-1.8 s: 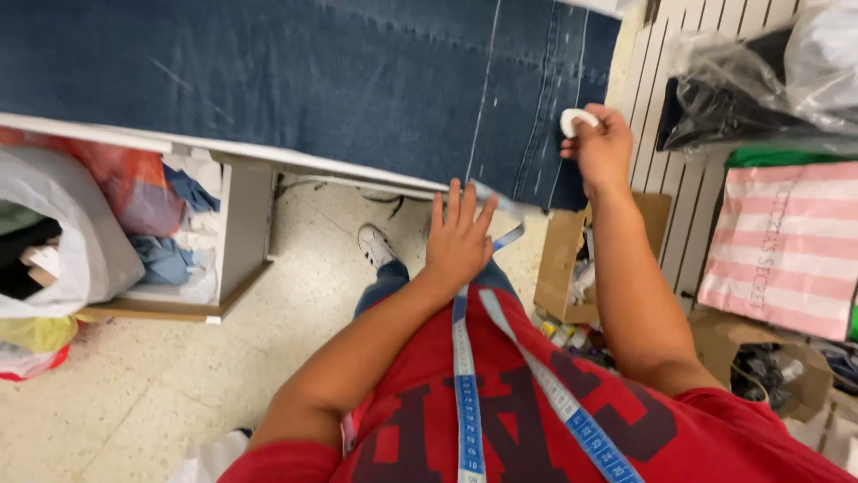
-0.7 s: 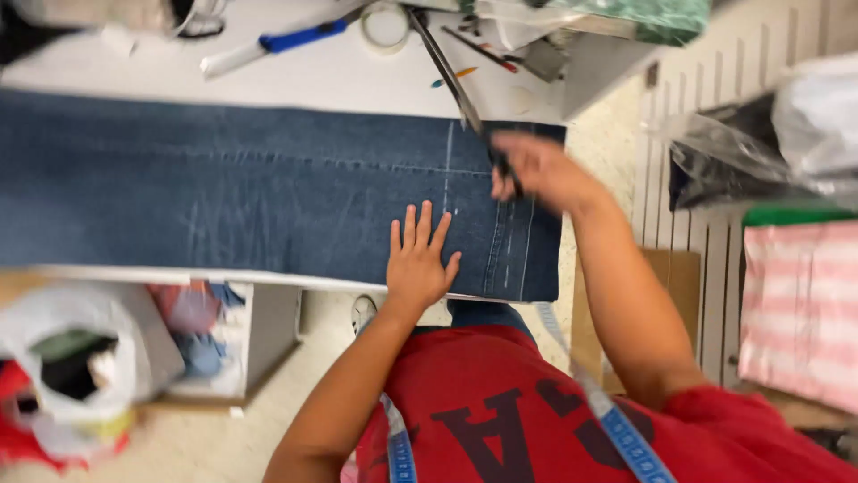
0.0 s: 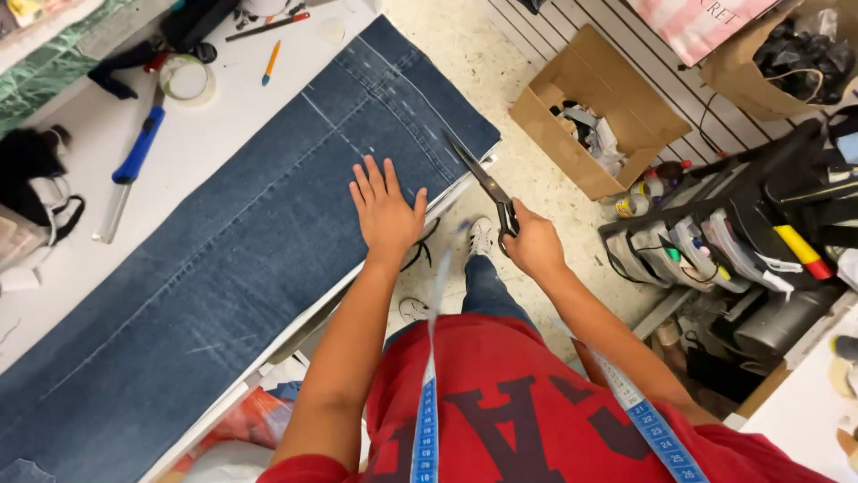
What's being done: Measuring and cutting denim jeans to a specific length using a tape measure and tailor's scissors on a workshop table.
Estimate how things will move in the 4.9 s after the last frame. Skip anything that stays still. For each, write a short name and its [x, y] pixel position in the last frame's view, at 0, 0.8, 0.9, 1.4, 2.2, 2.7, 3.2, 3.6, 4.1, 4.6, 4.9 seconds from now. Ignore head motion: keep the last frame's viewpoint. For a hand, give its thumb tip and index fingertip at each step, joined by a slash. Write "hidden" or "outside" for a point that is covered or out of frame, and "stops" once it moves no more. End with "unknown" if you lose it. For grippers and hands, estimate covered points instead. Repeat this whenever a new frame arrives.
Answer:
black-handled tailor's scissors: [488, 184] [495, 203] [493, 202] [477, 207] [441, 238] [479, 261] [447, 223] [444, 217] [445, 218] [441, 213] [455, 233]
blue denim jeans: [221, 248] [221, 248] [221, 248] [221, 248] [221, 248] [221, 248] [221, 248] [221, 248] [221, 248] [253, 285] [255, 284]
left hand: [423, 190]/[386, 162] [393, 322]/[395, 312] [382, 323]/[384, 313] [376, 336]/[374, 328] [389, 355]/[388, 333] [391, 195]/[379, 169] [397, 187]/[378, 160] [405, 189]/[377, 161] [405, 189]/[377, 161] [408, 194]/[379, 165] [414, 203]/[386, 173]
right hand: [506, 238]/[515, 201] [505, 253]/[521, 218] [505, 254]/[520, 219] [489, 261]/[504, 223] [458, 283]/[460, 242] [515, 291]/[485, 283] [464, 265]/[464, 237] [462, 261]/[455, 243] [460, 263]/[463, 257] [451, 253]/[447, 239] [467, 275]/[470, 268]

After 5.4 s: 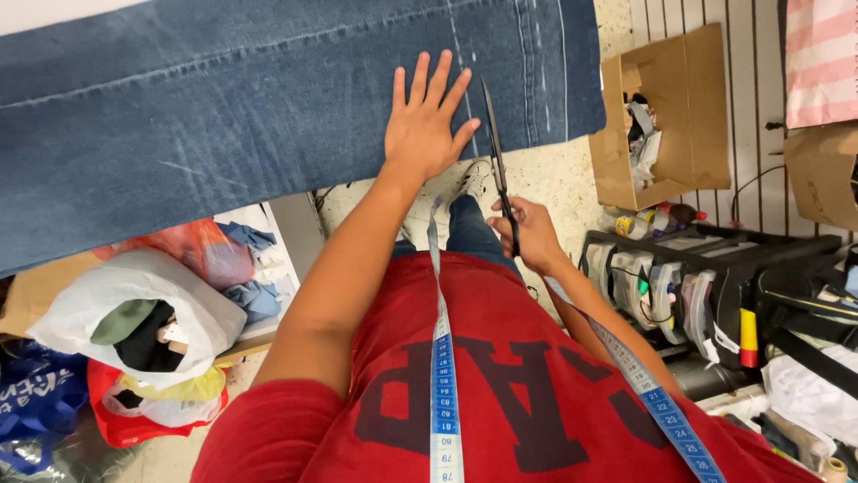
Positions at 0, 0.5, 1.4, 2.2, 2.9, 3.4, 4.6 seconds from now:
black-handled tailor's scissors: [499, 169] [496, 166] [491, 151] stops
blue denim jeans: [275, 110] [264, 111] [254, 109] [249, 120] [262, 126] [259, 135] [249, 139]
left hand: [479, 120]/[467, 69] [477, 128]/[465, 78] [479, 153]/[469, 97] [464, 81]/[452, 34] [470, 90]/[453, 38] [471, 97]/[455, 47] [470, 111]/[456, 61]
right hand: [488, 219]/[495, 212] [482, 212]/[487, 206] [476, 192]/[479, 188] [475, 189]/[475, 179] [474, 185]/[474, 172] [478, 192]/[477, 177] [478, 189]/[479, 177]

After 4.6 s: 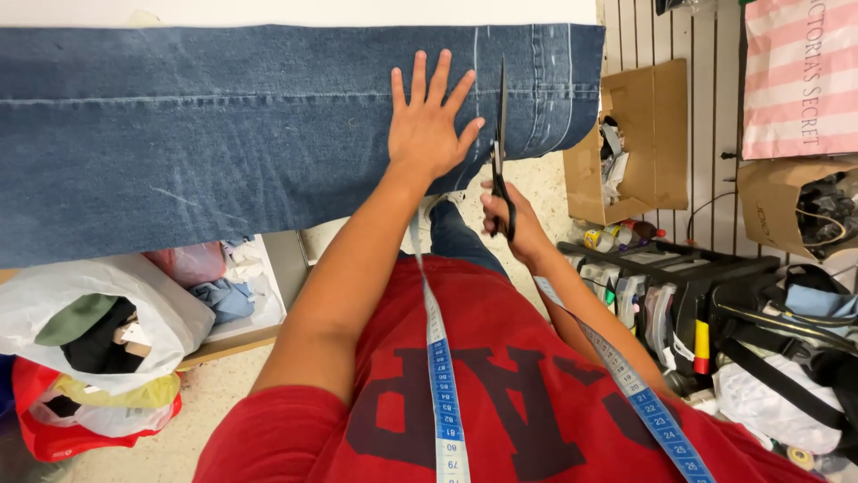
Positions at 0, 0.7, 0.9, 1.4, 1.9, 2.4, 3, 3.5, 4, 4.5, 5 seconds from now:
black-handled tailor's scissors: [499, 154] [499, 135] [498, 139] [497, 122] [499, 105] [501, 108] [498, 105] [501, 85] [500, 78] [495, 81] [499, 70]
blue denim jeans: [292, 130] [281, 127] [270, 126] [261, 127] [265, 126] [268, 127] [260, 131] [260, 137] [251, 138] [243, 139] [232, 139]
left hand: [484, 120]/[472, 69] [482, 116]/[469, 66] [482, 117]/[467, 65] [482, 117]/[467, 66] [481, 116]/[468, 61] [481, 116]/[466, 62] [473, 58]/[461, 12] [474, 26]/[473, 27] [476, 29]/[469, 28] stops
right hand: [484, 197]/[482, 185] [483, 174]/[481, 163] [482, 189]/[484, 184] [481, 167]/[482, 162] [485, 142]/[481, 146] [486, 151]/[489, 152] [481, 149]/[488, 150] [484, 123]/[486, 133] [482, 123]/[485, 128] [474, 124]/[477, 129] [480, 119]/[481, 121]

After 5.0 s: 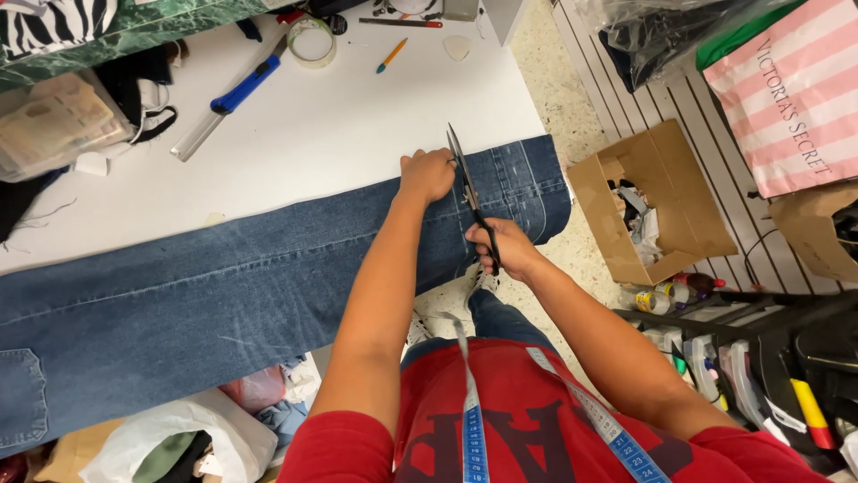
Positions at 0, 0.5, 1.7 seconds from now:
black-handled tailor's scissors: [471, 197] [591, 246] [419, 92]
blue denim jeans: [282, 286] [296, 267] [312, 269]
left hand: [451, 163]/[449, 164] [438, 142]/[433, 142] [497, 351]/[472, 358]
right hand: [467, 234]/[470, 234] [597, 288]/[587, 281] [461, 126]/[463, 125]

